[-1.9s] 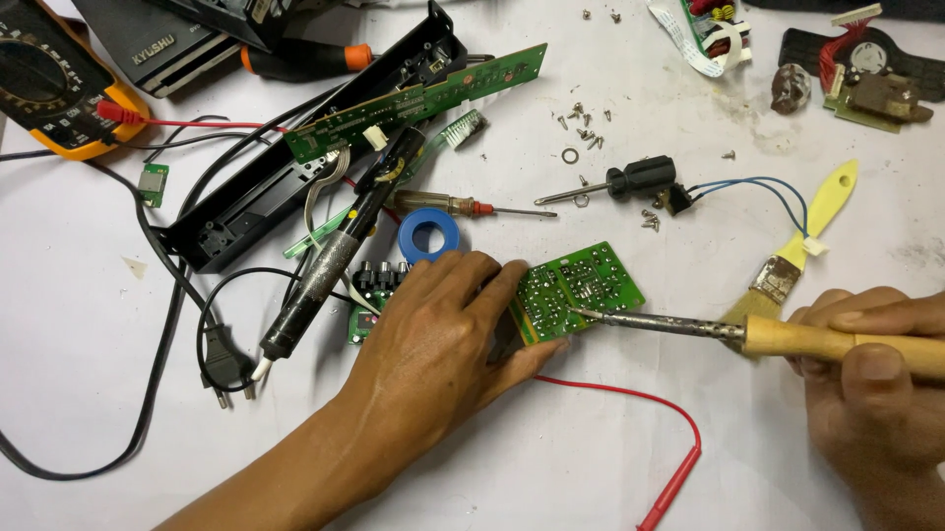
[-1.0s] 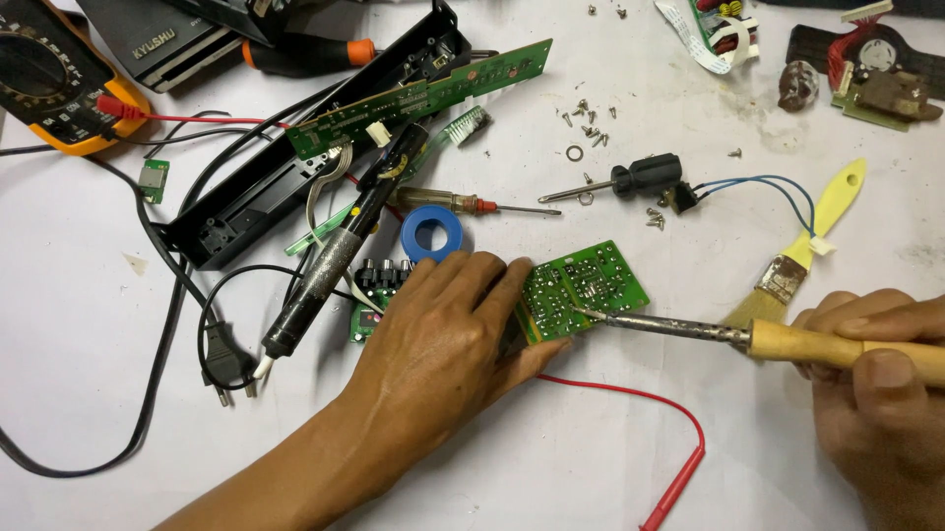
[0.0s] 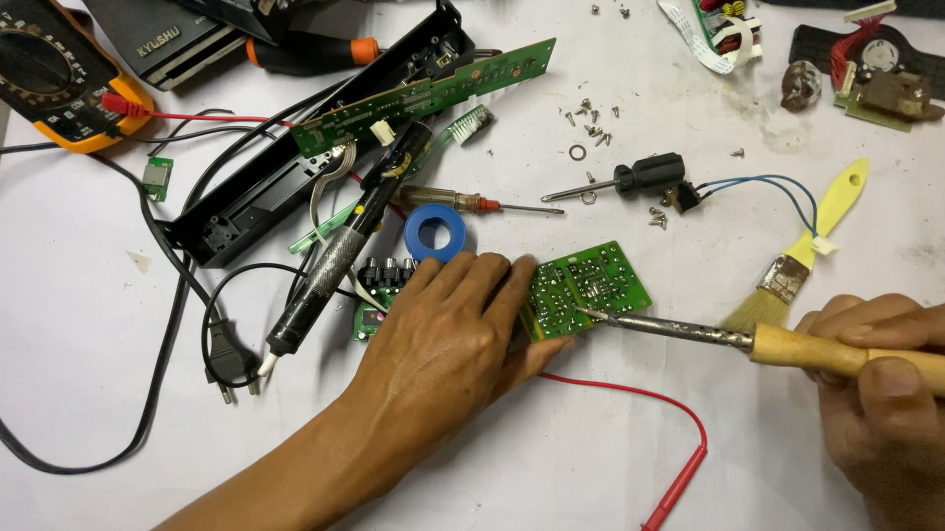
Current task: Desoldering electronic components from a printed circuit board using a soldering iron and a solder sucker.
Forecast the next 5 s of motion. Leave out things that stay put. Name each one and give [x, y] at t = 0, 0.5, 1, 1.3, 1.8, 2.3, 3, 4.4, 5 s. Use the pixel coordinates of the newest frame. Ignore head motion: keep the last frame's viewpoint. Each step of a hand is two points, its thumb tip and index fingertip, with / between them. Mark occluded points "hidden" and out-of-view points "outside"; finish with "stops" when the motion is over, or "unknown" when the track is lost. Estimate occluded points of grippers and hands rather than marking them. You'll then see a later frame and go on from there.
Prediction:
right hand: [882, 350]/[858, 344] [901, 369]/[870, 345] [884, 361]/[856, 337] [878, 350]/[861, 337] [875, 359]/[855, 344] [872, 356]/[860, 348] [868, 350]/[853, 343] [871, 329]/[845, 330] [879, 324]/[851, 325]

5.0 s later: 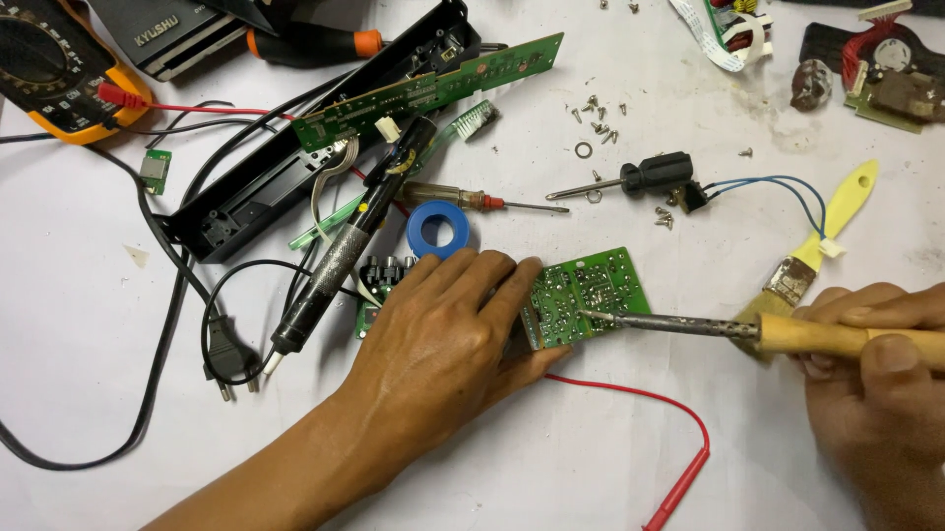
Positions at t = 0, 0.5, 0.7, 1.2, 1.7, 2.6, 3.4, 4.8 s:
black and yellow solder sucker: [353, 236] [353, 236] [353, 236] [353, 236] [353, 236] [353, 236] [353, 236] [37, 194]
left hand: [571, 343]/[531, 273] [571, 345]/[531, 274] [571, 343]/[531, 273] [562, 338]/[536, 259] [555, 339]/[541, 251] [560, 340]/[542, 250] [558, 341]/[544, 251] outside/[91, 278]
right hand: [886, 328]/[857, 328] [879, 330]/[867, 325] [876, 329]/[851, 327] [871, 328]/[847, 329] [865, 319]/[849, 326] [880, 344]/[862, 331] [880, 335]/[860, 329] [897, 329]/[876, 308]

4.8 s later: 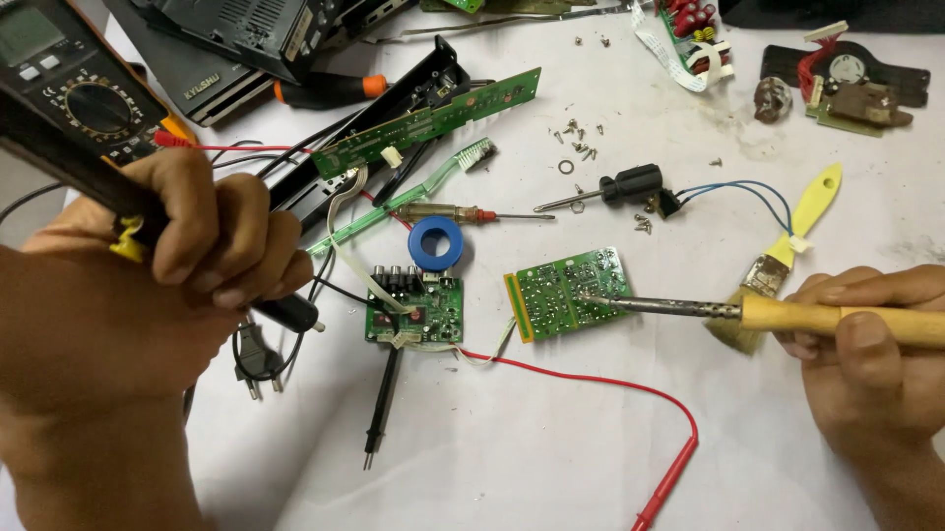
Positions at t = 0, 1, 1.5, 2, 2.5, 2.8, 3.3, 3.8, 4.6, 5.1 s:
wooden-handled soldering iron: [753, 313] [758, 318] [747, 331] [749, 331] [757, 323] [752, 326] [738, 332] [737, 336] [734, 335] [733, 327]
black and yellow solder sucker: [136, 209] [192, 246] [304, 202] [223, 236] [252, 227] [267, 238] [313, 215] [414, 275] [437, 294] [452, 293]
left hand: [64, 196]/[163, 274] [125, 187]/[132, 225] [276, 205]/[303, 179] [167, 228]/[218, 297] [247, 269]/[255, 242] [290, 270]/[249, 187] [399, 257]/[347, 212] [488, 304]/[470, 249] [515, 325]/[492, 250] [519, 323]/[504, 252]
right hand: [857, 315]/[844, 299] [866, 320]/[846, 317] [846, 333]/[822, 322] [853, 338]/[826, 321] [872, 332]/[851, 319] [862, 330]/[838, 318] [838, 342]/[825, 318] [836, 344]/[822, 328] [834, 343]/[823, 327] [826, 318]/[818, 310]

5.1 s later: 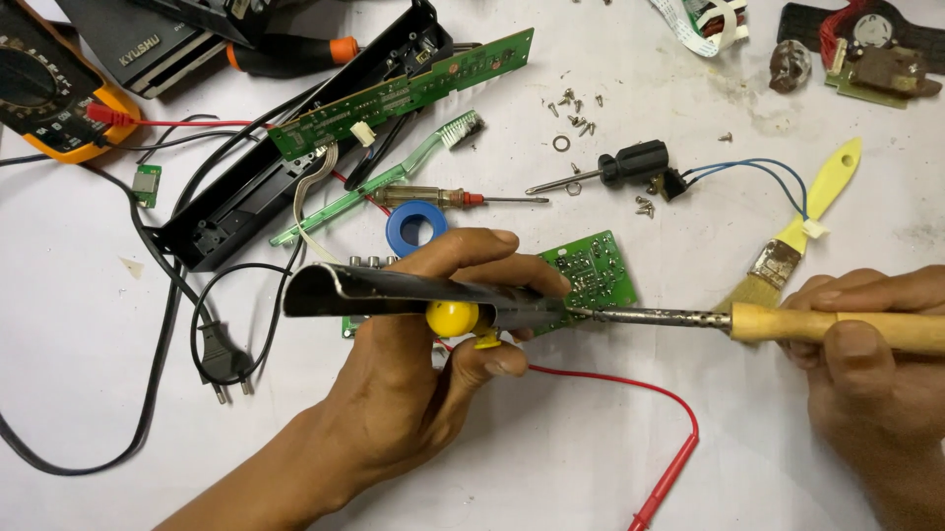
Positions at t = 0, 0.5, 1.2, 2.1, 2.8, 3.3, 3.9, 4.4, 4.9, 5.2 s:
wooden-handled soldering iron: [743, 322] [741, 319] [735, 328] [759, 353] [760, 330] [753, 337] [750, 328] [742, 328] stops
black and yellow solder sucker: [436, 302] [461, 286] [543, 246] [578, 245] [368, 184] [363, 196] [406, 204] [286, 213] [176, 376] [220, 270]
left hand: [513, 335]/[496, 252] [528, 335]/[518, 242] [581, 317]/[580, 224] [588, 315]/[573, 259] [397, 237]/[351, 166] [401, 245]/[331, 168] [427, 251]/[407, 197] [383, 289]/[303, 185] [318, 373]/[250, 416] [225, 279]/[272, 268]
right hand: [848, 315]/[836, 303] [844, 310]/[832, 299] [829, 331]/[826, 313] [878, 386]/[860, 346] [892, 336]/[849, 318] [878, 339]/[842, 325] [868, 337]/[838, 321] [855, 341]/[831, 321] [852, 343]/[828, 321] [841, 332]/[826, 322]

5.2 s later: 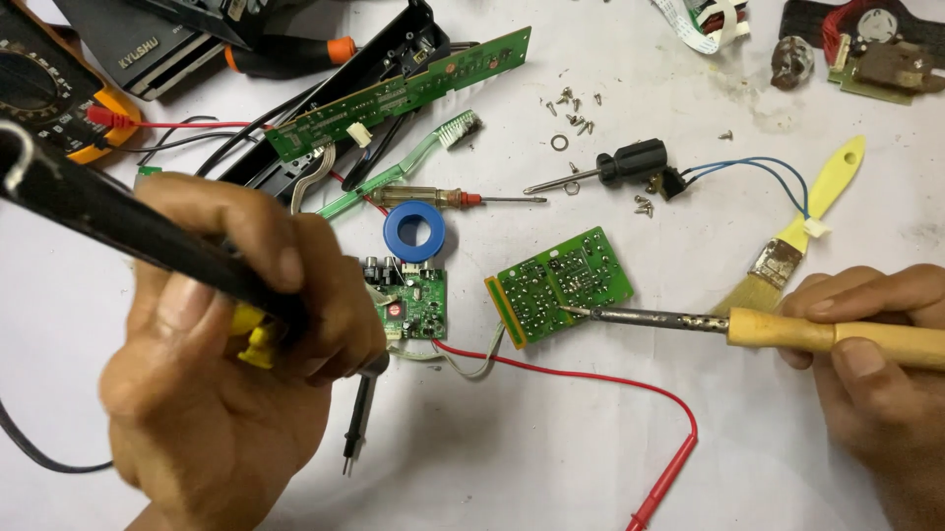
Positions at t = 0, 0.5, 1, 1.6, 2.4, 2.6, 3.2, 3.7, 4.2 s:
wooden-handled soldering iron: [741, 327] [742, 328] [745, 330] [743, 331] [781, 336] [769, 335] [767, 338] [824, 287] [831, 289]
green circuit board with yellow edge: [560, 288] [560, 288] [571, 286] [569, 287] [562, 291] [562, 291] [562, 291] [568, 292] [581, 288]
black and yellow solder sucker: [214, 273] [360, 223] [472, 292] [501, 278] [303, 219] [250, 164] [335, 191] [315, 275] [315, 275]
left hand: [217, 283]/[268, 270] [457, 294]/[399, 237] [539, 329]/[514, 268] [552, 329]/[520, 261] [439, 282]/[409, 215] [266, 201]/[232, 113] [337, 232]/[318, 170] [561, 339]/[522, 268] [557, 342]/[515, 250]
right hand: [845, 332]/[829, 322] [855, 345]/[833, 318] [855, 346]/[835, 326] [852, 343]/[839, 326] [915, 352]/[883, 327] [901, 352]/[859, 326] [859, 347]/[857, 331] outside/[912, 266] [938, 281]/[895, 266]

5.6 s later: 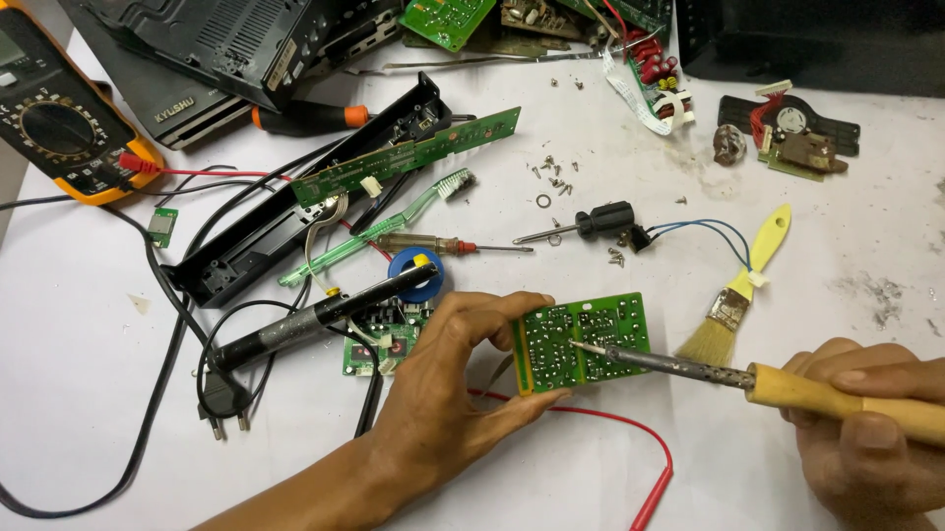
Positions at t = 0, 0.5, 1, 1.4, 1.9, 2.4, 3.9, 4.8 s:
wooden-handled soldering iron: [760, 383] [767, 380] [793, 370] [768, 377] [766, 369] [763, 364] [767, 358] [761, 363]
left hand: [565, 390]/[521, 324] [567, 393]/[517, 340] [572, 395]/[526, 331] [570, 397]/[525, 333] [572, 395]/[524, 328] [576, 400]/[517, 349] [573, 389]/[525, 331] [570, 393]/[520, 340]
right hand: [874, 420]/[850, 383] [888, 416]/[855, 374] [873, 357]/[871, 351] [889, 405]/[856, 371] [884, 388]/[852, 360] [865, 362]/[843, 352] [863, 351]/[847, 348] [871, 363]/[844, 352]

